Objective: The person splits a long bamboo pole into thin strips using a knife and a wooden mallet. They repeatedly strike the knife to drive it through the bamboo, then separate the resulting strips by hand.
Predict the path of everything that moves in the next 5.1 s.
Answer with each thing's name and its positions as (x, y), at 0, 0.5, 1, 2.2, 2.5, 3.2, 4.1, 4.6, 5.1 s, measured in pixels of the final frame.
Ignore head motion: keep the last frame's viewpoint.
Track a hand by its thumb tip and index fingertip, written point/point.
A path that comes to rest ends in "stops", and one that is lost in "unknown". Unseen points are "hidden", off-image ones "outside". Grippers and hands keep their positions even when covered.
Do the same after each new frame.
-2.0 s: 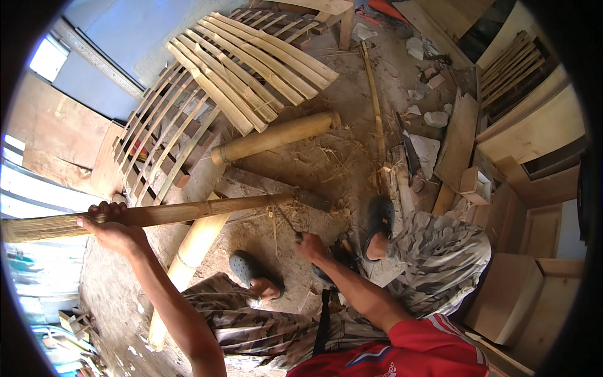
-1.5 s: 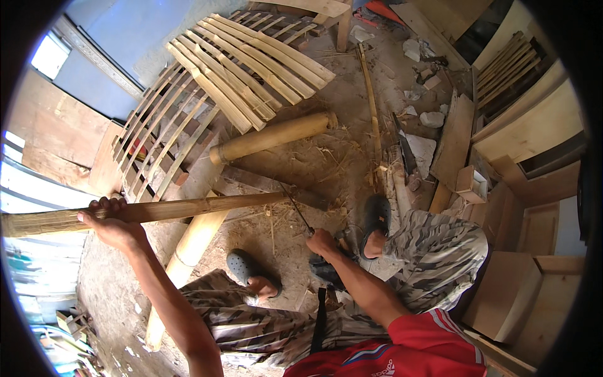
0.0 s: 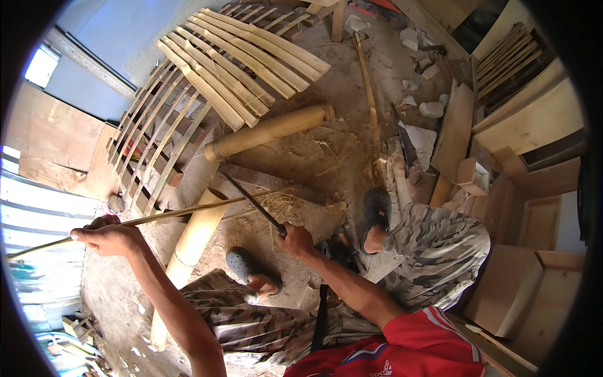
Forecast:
long flat bamboo strip: (155, 218) (160, 213) (161, 210) (152, 210) (147, 204) (154, 206) (155, 210) (152, 216) (143, 215)
machete with dark blade: (256, 205) (278, 204) (301, 204) (303, 211) (232, 199) (278, 200) (243, 192) (252, 197) (265, 192)
left hand: (71, 233)/(98, 231) (71, 233)/(100, 232) (71, 224)/(97, 223) (71, 211)/(92, 218) (74, 198)/(85, 203) (77, 204)/(87, 207) (74, 212)/(82, 215) (78, 219)/(88, 222) (77, 217)/(88, 219)
right hand: (279, 233)/(286, 230) (296, 234)/(304, 233) (305, 232)/(312, 231) (306, 237)/(313, 239) (255, 239)/(260, 232) (286, 233)/(292, 232) (264, 227)/(271, 225) (275, 228)/(282, 226) (285, 227)/(293, 226)

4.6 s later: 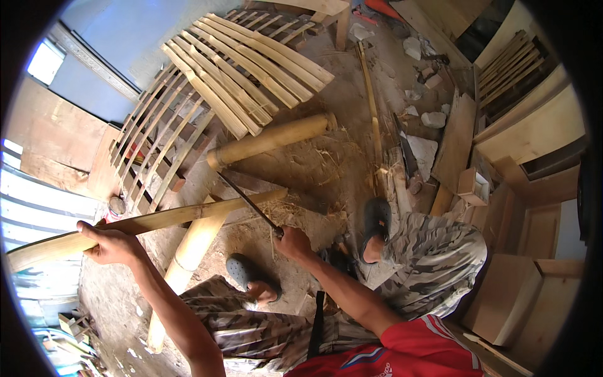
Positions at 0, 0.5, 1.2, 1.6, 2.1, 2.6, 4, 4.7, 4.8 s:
long flat bamboo strip: (153, 221) (145, 220) (151, 218) (151, 216) (151, 215) (151, 216) (125, 191) (168, 130) (170, 129)
machete with dark blade: (252, 205) (264, 200) (245, 203) (279, 210) (248, 207) (267, 205) (291, 194) (305, 145) (305, 147)
left hand: (80, 222)/(89, 225) (80, 220)/(90, 223) (79, 216)/(91, 223) (77, 214)/(90, 222) (77, 212)/(89, 219) (78, 213)/(91, 221) (109, 205)/(128, 182) (145, 155)/(184, 132) (146, 151)/(187, 124)
right hand: (274, 236)/(281, 233) (283, 235)/(291, 234) (271, 237)/(276, 233) (289, 235)/(296, 235) (274, 237)/(279, 234) (289, 237)/(296, 237) (309, 217)/(318, 210) (311, 224)/(319, 203) (311, 227)/(319, 211)

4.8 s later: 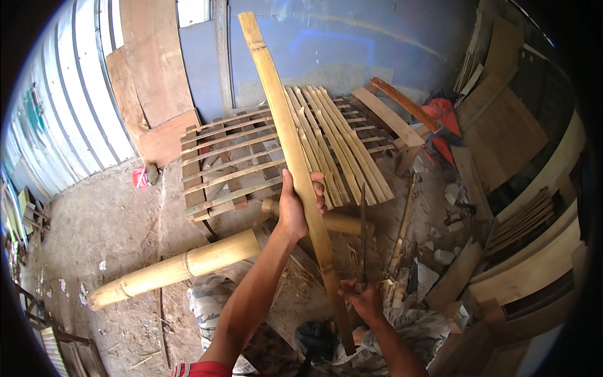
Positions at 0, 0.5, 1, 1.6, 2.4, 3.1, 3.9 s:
long flat bamboo strip: (297, 168) (302, 174) (322, 179) (308, 185) (356, 185) (352, 198) (364, 237)
machete with dark blade: (364, 236) (377, 228) (406, 228) (372, 232) (410, 227) (407, 184) (403, 182)
left hand: (280, 169)/(320, 176) (291, 161)/(313, 165) (322, 179)/(328, 188) (304, 178)/(328, 185) (358, 226)/(362, 230) (339, 197)/(357, 213) (355, 223)/(366, 244)
right hand: (341, 291)/(349, 283) (343, 284)/(352, 281) (358, 273)/(367, 272) (340, 281)/(348, 280) (356, 266)/(365, 267) (397, 237)/(400, 245) (379, 225)/(377, 229)

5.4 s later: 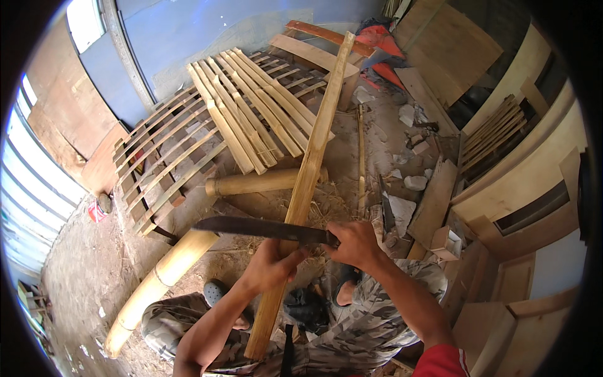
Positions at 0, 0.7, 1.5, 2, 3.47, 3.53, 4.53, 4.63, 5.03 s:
long flat bamboo strip: (305, 188) (315, 191) (317, 188) (319, 196) (325, 168) (326, 168) (322, 171) (315, 169) (320, 169)
machete with dark blade: (269, 229) (302, 174) (302, 177) (303, 182) (279, 212) (282, 208) (311, 165) (288, 195) (293, 193)
left hand: (306, 251)/(300, 235) (305, 256)/(302, 247) (304, 257)/(300, 245) (306, 260)/(302, 250) (296, 247)/(278, 236) (297, 246)/(278, 237) (292, 239)/(278, 241) (290, 238)/(277, 242) (290, 245)/(279, 248)
right hand: (328, 238)/(335, 229) (345, 214)/(352, 204) (346, 214)/(351, 204) (347, 204)/(356, 196) (341, 225)/(347, 214) (342, 221)/(348, 211) (351, 199)/(359, 191) (346, 203)/(353, 195) (348, 205)/(354, 195)

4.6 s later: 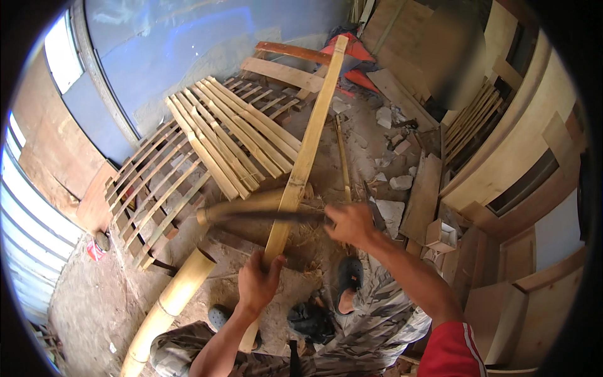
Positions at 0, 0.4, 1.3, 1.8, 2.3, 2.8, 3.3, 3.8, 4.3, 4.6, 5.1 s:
long flat bamboo strip: (295, 188) (300, 188) (294, 195) (306, 201) (296, 200) (291, 201) (280, 199) (285, 202) (299, 197) (294, 203) (284, 205)
machete with dark blade: (275, 216) (279, 214) (282, 232) (283, 221) (277, 217) (274, 212) (273, 218) (290, 200) (319, 157) (306, 168) (304, 182)
left hand: (280, 257)/(269, 262) (281, 263)/(272, 268) (280, 262)/(271, 266) (284, 266)/(272, 267) (278, 260)/(267, 261) (272, 261)/(261, 261) (269, 258)/(257, 259) (268, 261)/(256, 262) (277, 264)/(266, 265) (274, 263)/(261, 262) (271, 263)/(259, 262)
right hand: (331, 216)/(336, 207) (334, 217)/(338, 207) (338, 223)/(342, 213) (337, 223)/(342, 214) (328, 225)/(333, 216) (327, 221)/(331, 213) (324, 226)/(327, 213) (328, 215)/(334, 208) (345, 203)/(352, 196) (336, 210)/(343, 201) (333, 208)/(339, 199)

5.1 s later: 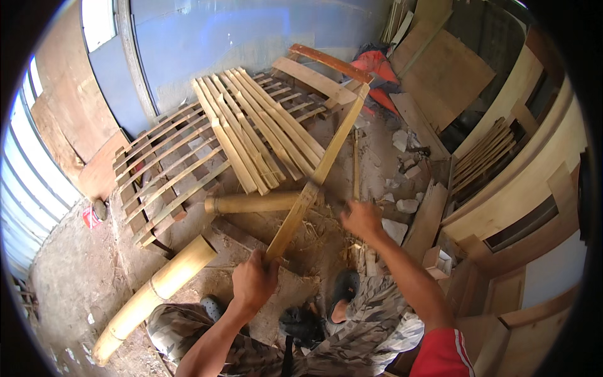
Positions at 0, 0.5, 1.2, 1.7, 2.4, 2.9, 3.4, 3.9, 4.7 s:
long flat bamboo strip: (300, 207) (293, 208) (287, 215) (285, 221) (292, 221) (290, 221) (284, 225) stops
machete with dark blade: (318, 188) (283, 215) (303, 202) (304, 196) (267, 247) (271, 241) (284, 231) (279, 228) (277, 235)
left hand: (279, 262)/(266, 259) (271, 263)/(259, 262) (276, 268)/(268, 273) (275, 269)/(271, 274) (278, 272)/(267, 272) (275, 271)/(264, 270) (277, 269)/(271, 274) (271, 268)/(265, 272) (276, 268)/(270, 273)
right hand: (342, 218)/(348, 210) (329, 223)/(335, 216) (333, 230)/(336, 222) (336, 230)/(342, 225) (322, 246)/(327, 238) (323, 245)/(326, 237) (328, 243)/(332, 234) (324, 247)/(330, 238) (323, 247)/(328, 238)

